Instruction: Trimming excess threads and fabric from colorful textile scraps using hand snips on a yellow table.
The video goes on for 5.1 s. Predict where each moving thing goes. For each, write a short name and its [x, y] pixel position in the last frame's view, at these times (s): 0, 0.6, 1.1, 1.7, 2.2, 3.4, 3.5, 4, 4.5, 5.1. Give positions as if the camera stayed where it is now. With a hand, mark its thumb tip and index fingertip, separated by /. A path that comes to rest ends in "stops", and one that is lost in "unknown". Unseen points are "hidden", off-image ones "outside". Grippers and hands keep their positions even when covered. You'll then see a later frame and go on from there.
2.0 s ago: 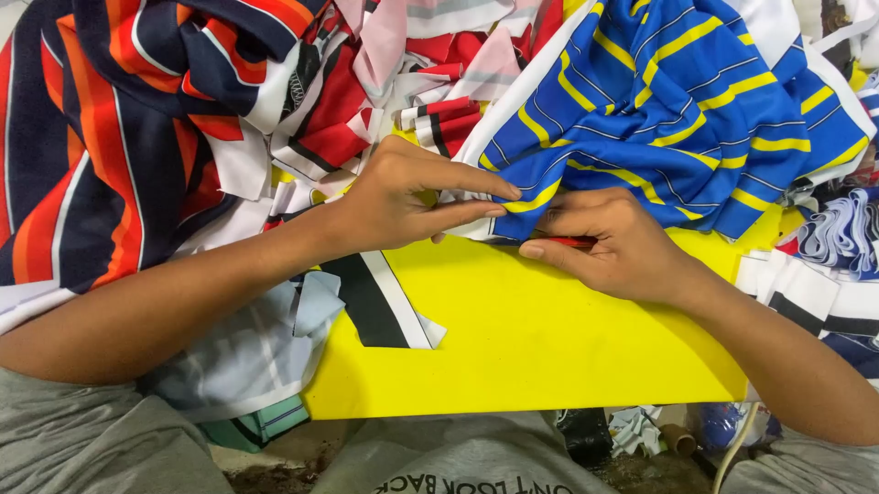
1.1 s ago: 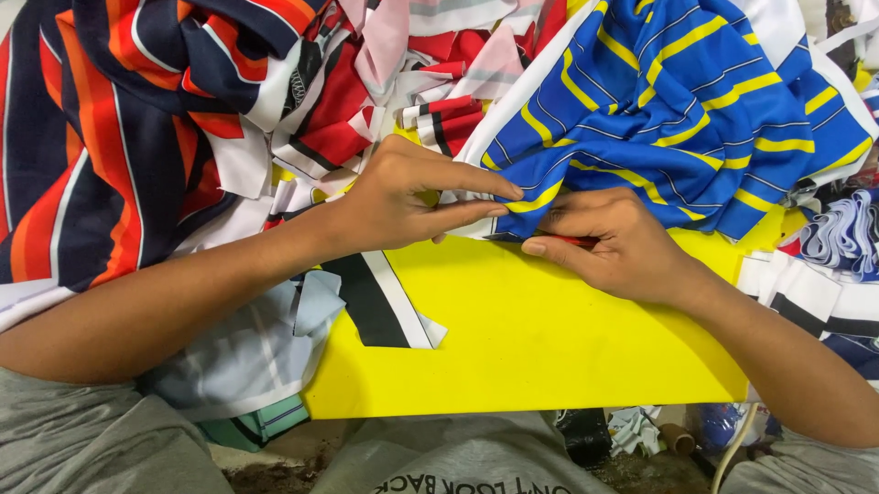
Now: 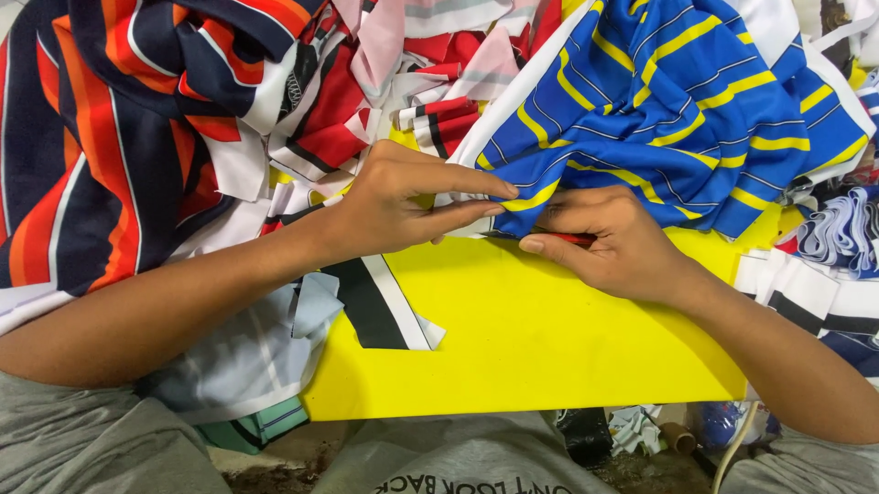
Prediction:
blue fabric with yellow stripes: [658, 121] [657, 121] [657, 121] [655, 120] [658, 120] [660, 120] [659, 121] [660, 119] [671, 102] [696, 97]
red-handled thread snips: [566, 239] [566, 239] [566, 240] [568, 240] [569, 241] [561, 242] [561, 242] [563, 240] [566, 210] [581, 209]
left hand: [490, 209]/[514, 189] [488, 211]/[513, 191] [489, 212]/[514, 192] [488, 213]/[513, 193] [488, 214]/[513, 196] [489, 215]/[513, 201] [491, 216]/[515, 199] [496, 206]/[516, 189] [491, 159]/[508, 135] [510, 198]/[537, 140]
right hand: [526, 240]/[507, 229] [521, 238]/[513, 237] [520, 238]/[517, 244] [531, 243]/[518, 239] [527, 244]/[514, 234] [525, 246]/[507, 230] [524, 247]/[509, 232] [518, 243]/[502, 226] [535, 236]/[542, 200] [534, 211]/[548, 226]

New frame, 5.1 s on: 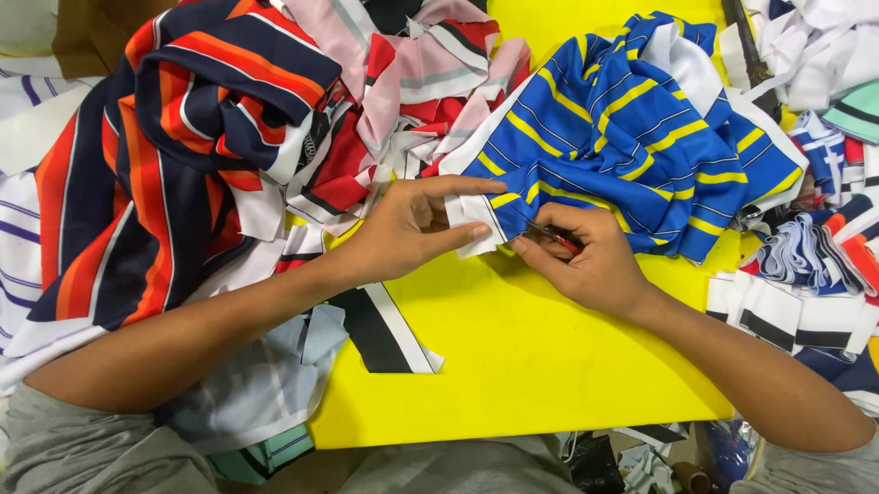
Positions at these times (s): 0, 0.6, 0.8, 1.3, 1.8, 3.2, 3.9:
blue fabric with yellow stripes: [635, 143] [637, 140] [640, 140] [628, 125] [627, 135] stops
red-handled thread snips: [554, 237] [557, 225] [559, 221] [538, 232] [545, 230] [550, 242] [524, 252]
left hand: [490, 229]/[510, 180] [493, 251]/[506, 214] [495, 253]/[508, 244] [483, 216]/[491, 196] [475, 204]/[496, 179] [475, 237]/[497, 206] [462, 263]/[498, 227]
right hand: [514, 240]/[527, 253] [515, 215]/[519, 229] [523, 207]/[520, 226] [503, 240]/[503, 223] [506, 233]/[508, 220] [545, 242]/[525, 239] [523, 257]/[501, 237]

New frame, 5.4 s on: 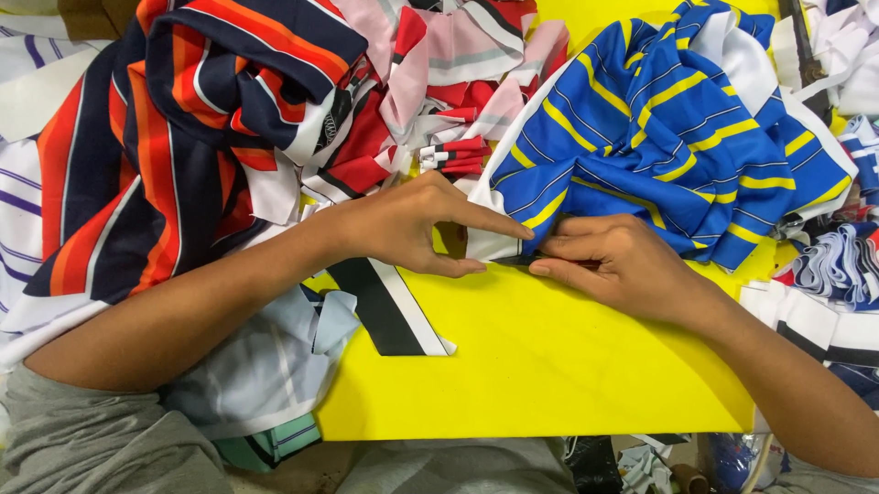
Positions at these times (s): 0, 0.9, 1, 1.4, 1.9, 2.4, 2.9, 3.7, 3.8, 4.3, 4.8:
red-handled thread snips: [530, 258] [526, 260] [525, 261] [522, 260] [519, 263] [515, 265] [515, 267] [515, 266] [515, 266] [563, 267] [563, 266]
left hand: [480, 272]/[526, 239] [481, 273]/[528, 238] [481, 274]/[527, 239] [481, 273]/[527, 238] [484, 279]/[531, 242] [486, 281]/[533, 243] [487, 282]/[535, 241] [484, 282]/[534, 238] [484, 282]/[534, 238] [484, 299]/[537, 230] [490, 265]/[534, 229]
right hand: [535, 264]/[516, 252] [536, 265]/[517, 254] [536, 267]/[515, 254] [535, 264]/[519, 256] [529, 264]/[523, 267] [527, 266]/[525, 270] [528, 269]/[523, 270] [526, 267]/[533, 279] [526, 267]/[535, 281] [523, 267]/[537, 280] [524, 265]/[542, 282]

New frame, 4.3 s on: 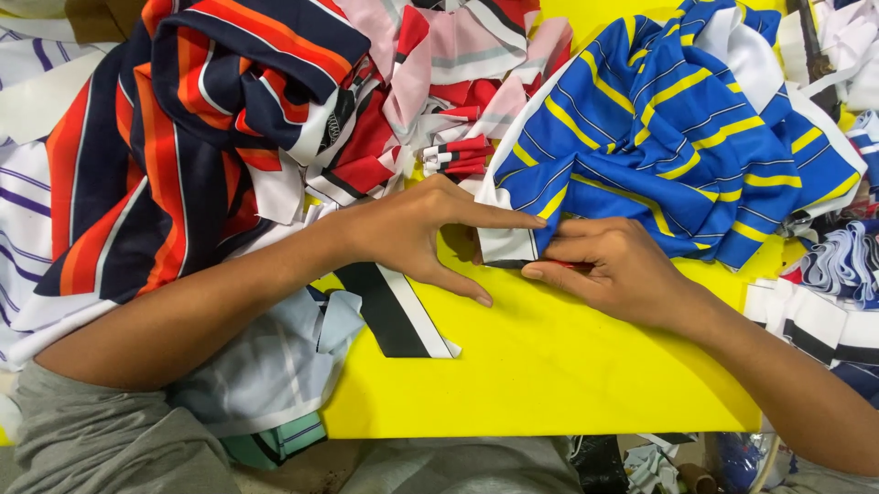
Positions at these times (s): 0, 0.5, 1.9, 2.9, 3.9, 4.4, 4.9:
blue fabric with yellow stripes: [668, 134] [669, 134] [666, 134] [671, 138] [707, 138] [677, 151] [730, 167]
red-handled thread snips: [566, 265] [566, 264] [567, 264] [553, 258] [575, 216] [826, 174] [592, 157]
thin white fabric strip: hidden hidden hidden [495, 264] [581, 127] [689, 238] [521, 193]
left hand: [487, 298]/[539, 228] [492, 263]/[537, 227] [488, 275]/[540, 226] [457, 146]/[497, 125] [490, 201]/[528, 164] [492, 287]/[486, 272] [529, 228]/[521, 232]
right hand: [526, 265]/[540, 278] [526, 263]/[545, 280] [525, 261]/[568, 285] [543, 259]/[532, 245] [592, 218]/[560, 186] [766, 198]/[738, 213] [547, 169]/[547, 198]

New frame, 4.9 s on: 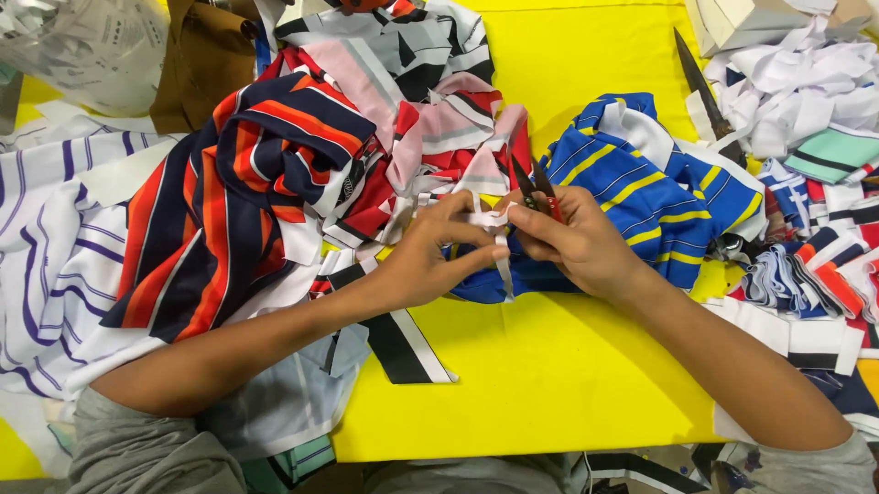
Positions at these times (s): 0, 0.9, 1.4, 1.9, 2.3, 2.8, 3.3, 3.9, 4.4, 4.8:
blue fabric with yellow stripes: [629, 195] [629, 195] [629, 195] [629, 195] [629, 195] [598, 232] [605, 212] [565, 242] [585, 225] [599, 217]
red-handled thread snips: [538, 195] [509, 220] [520, 209] [552, 178] [561, 182] [600, 122] [756, 144] [861, 67] [874, 88] [874, 94]
thin white fabric strip: [492, 225] [477, 247] [465, 208] [480, 197] [496, 213] [541, 169] [660, 171] [704, 128] hidden hidden
left hand: [501, 253]/[495, 257] [491, 225]/[510, 226] [438, 176]/[458, 182] [456, 184]/[470, 178] [480, 211]/[494, 205] [503, 299]/[503, 242] [553, 290]/[547, 262] [742, 134]/[718, 115] [661, 126]/[647, 143] [618, 93]/[618, 103]
right hand: [507, 205]/[510, 227] [497, 234]/[484, 218] [495, 219]/[494, 200] [535, 182]/[507, 200] [493, 206]/[533, 209] [547, 175]/[595, 160] [668, 171]/[685, 173] [834, 40]/[834, 46] [819, 81]/[873, 95] [856, 102]/outside

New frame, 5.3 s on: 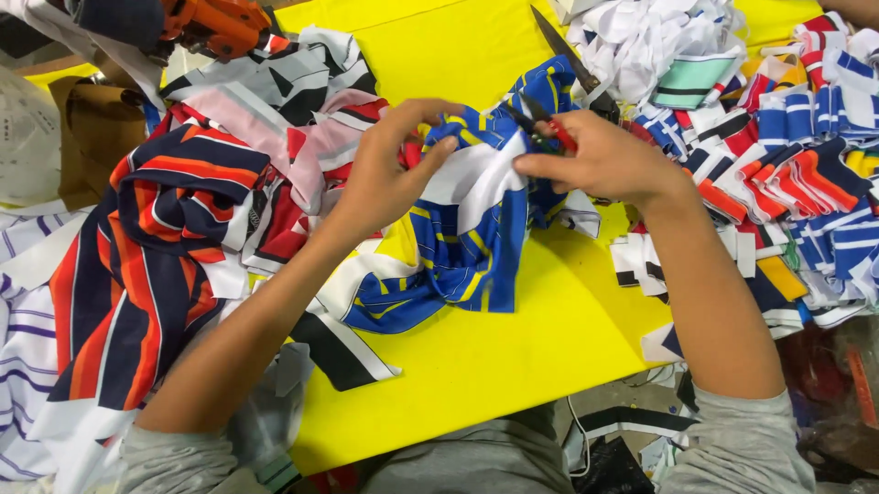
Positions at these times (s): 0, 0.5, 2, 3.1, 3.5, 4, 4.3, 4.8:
blue fabric with yellow stripes: [464, 220] [447, 160] [429, 171] [460, 260] [421, 297] [442, 280] [427, 229] [443, 280]
red-handled thread snips: [545, 126] [626, 43] [522, 165] [540, 146] [470, 241] [584, 122] [599, 103] [483, 207]
left hand: [451, 140]/[462, 101] [373, 95]/[361, 88] [403, 255]/[402, 201] [402, 246]/[384, 195] [368, 235]/[363, 162] [357, 233]/[360, 229] [263, 144]/[261, 140] [391, 307]/[410, 202]
right hand: [520, 163]/[555, 173] [584, 55]/[585, 63] [517, 187]/[512, 160] [525, 160]/[565, 138] [434, 255]/[426, 232] [527, 135]/[533, 127] [560, 94]/[562, 95] [452, 221]/[443, 211]

